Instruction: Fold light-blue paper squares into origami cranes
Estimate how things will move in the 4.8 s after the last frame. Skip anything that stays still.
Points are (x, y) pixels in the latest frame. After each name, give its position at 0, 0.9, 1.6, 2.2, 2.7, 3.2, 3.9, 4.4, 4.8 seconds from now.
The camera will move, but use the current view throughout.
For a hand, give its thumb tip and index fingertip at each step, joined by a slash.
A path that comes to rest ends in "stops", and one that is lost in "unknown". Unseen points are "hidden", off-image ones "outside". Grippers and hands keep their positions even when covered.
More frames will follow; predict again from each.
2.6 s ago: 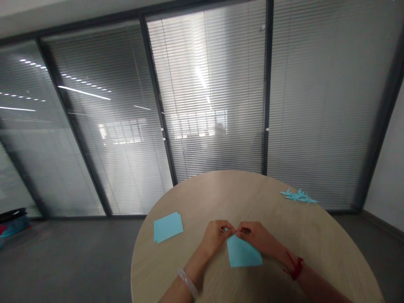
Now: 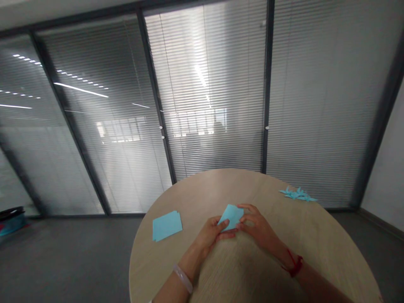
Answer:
folded light-blue paper: (231, 218) (235, 221) (235, 220) (235, 221) (238, 218) (238, 215) (239, 215) (238, 217) (237, 217)
left hand: (231, 221)/(237, 222) (237, 225)/(239, 228) (238, 226)/(237, 227) (238, 224)/(239, 229) (237, 228)/(234, 226) (227, 214)/(223, 214) (223, 211)/(222, 210) (223, 210)/(221, 211) (226, 214)/(223, 213)
right hand: (236, 224)/(239, 227) (237, 225)/(243, 216) (236, 223)/(236, 211) (237, 222)/(236, 211) (240, 218)/(241, 213) (241, 215)/(242, 211) (242, 215)/(241, 212) (240, 218)/(240, 213) (237, 220)/(239, 216)

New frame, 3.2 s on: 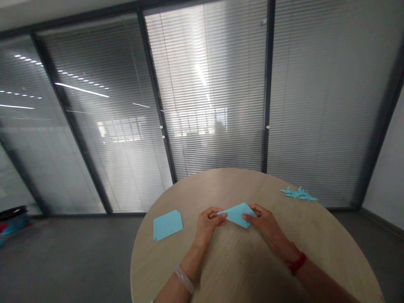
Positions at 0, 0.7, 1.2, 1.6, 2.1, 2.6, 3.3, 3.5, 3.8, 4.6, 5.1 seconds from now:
folded light-blue paper: (239, 215) (240, 214) (239, 216) (237, 217) (238, 219) (238, 220) (238, 220) (238, 220) (238, 220) (241, 228) (241, 230)
left hand: (228, 214)/(224, 213) (223, 210)/(222, 210) (224, 209)/(221, 210) (227, 213)/(224, 212) (227, 212)/(224, 212) (220, 208)/(221, 205) (221, 208)/(227, 210) (221, 208)/(225, 210) (223, 209)/(226, 215) (234, 217)/(235, 224) (237, 222)/(238, 225)
right hand: (242, 214)/(243, 210) (242, 215)/(242, 211) (241, 217)/(240, 212) (238, 220)/(239, 215) (238, 221)/(241, 219) (238, 223)/(242, 221) (239, 222)/(238, 217) (237, 223)/(237, 219) (236, 223)/(238, 220) (238, 220)/(240, 223) (238, 222)/(240, 225)

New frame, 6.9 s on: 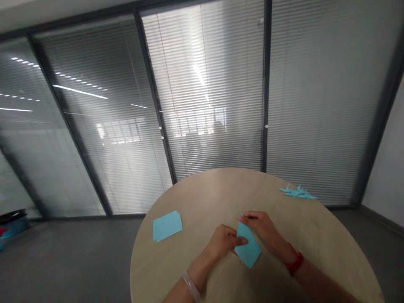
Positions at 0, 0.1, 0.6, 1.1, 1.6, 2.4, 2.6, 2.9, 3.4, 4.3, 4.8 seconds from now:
folded light-blue paper: (247, 246) (247, 246) (249, 241) (243, 242) (242, 246) (247, 233) (247, 231) (246, 230) (236, 229) (234, 227) (232, 225)
left hand: (249, 241)/(240, 248) (248, 240)/(242, 248) (247, 242)/(245, 251) (242, 229)/(237, 242) (242, 228)/(232, 240) (241, 224)/(236, 239) (239, 224)/(235, 239) (240, 241)/(238, 211) (231, 218)/(235, 219) (228, 215)/(229, 224) (225, 211)/(226, 217)
right hand: (239, 218)/(243, 225) (240, 217)/(244, 225) (242, 214)/(247, 221) (239, 216)/(243, 223) (239, 218)/(241, 223) (249, 207)/(250, 214) (250, 206)/(251, 212) (250, 207)/(249, 211) (243, 210)/(241, 213) (238, 218)/(238, 210) (239, 214)/(236, 208)

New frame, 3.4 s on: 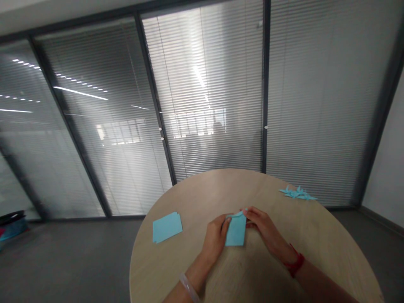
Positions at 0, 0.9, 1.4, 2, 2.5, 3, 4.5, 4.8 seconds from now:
folded light-blue paper: (236, 230) (234, 228) (232, 226) (228, 228) (226, 229) (226, 230) (230, 239) (230, 240)
left hand: (231, 219)/(235, 220) (228, 216)/(229, 226) (225, 212)/(226, 218) (220, 209)/(222, 218) (218, 209)/(223, 213) (224, 213)/(224, 219) (227, 212)/(228, 219) (225, 212)/(228, 219)
right hand: (243, 212)/(241, 214) (238, 219)/(238, 211) (239, 215)/(236, 209) (239, 225)/(229, 221) (238, 227)/(228, 223) (238, 230)/(228, 225) (232, 228)/(240, 239) (231, 230)/(242, 239)

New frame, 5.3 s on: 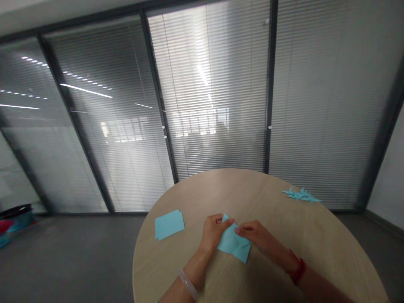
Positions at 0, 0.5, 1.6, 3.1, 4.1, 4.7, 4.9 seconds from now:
folded light-blue paper: (234, 241) (234, 243) (230, 238) (232, 235) (238, 239) (241, 239) (242, 236)
left hand: (236, 219)/(225, 229) (237, 220)/(225, 229) (232, 216)/(224, 223) (228, 212)/(226, 223) (235, 224)/(235, 227) stops
right hand: (235, 229)/(245, 240) (235, 227)/(247, 238) (237, 228)/(246, 240) (240, 227)/(250, 238) (240, 223)/(239, 227) (241, 222)/(240, 227) (243, 218)/(243, 223)

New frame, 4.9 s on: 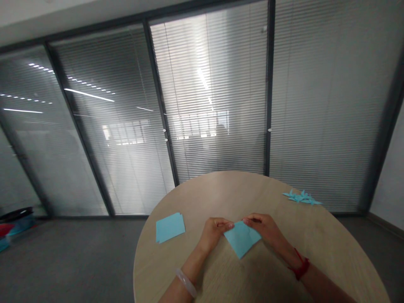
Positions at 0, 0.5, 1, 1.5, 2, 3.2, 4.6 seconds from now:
folded light-blue paper: (242, 238) (243, 236) (241, 245) (229, 222) (235, 222) (238, 223) (238, 225)
left hand: (235, 224)/(235, 231) (231, 222)/(236, 233) (237, 231)/(239, 243) (226, 215)/(231, 222) (234, 223)/(239, 227) (242, 234)/(241, 231) (242, 232)/(241, 237)
right hand: (243, 220)/(243, 225) (245, 217)/(243, 221) (241, 222)/(237, 223) (239, 235)/(233, 231) (240, 225)/(241, 228) (241, 225)/(242, 214) (238, 227)/(239, 214)

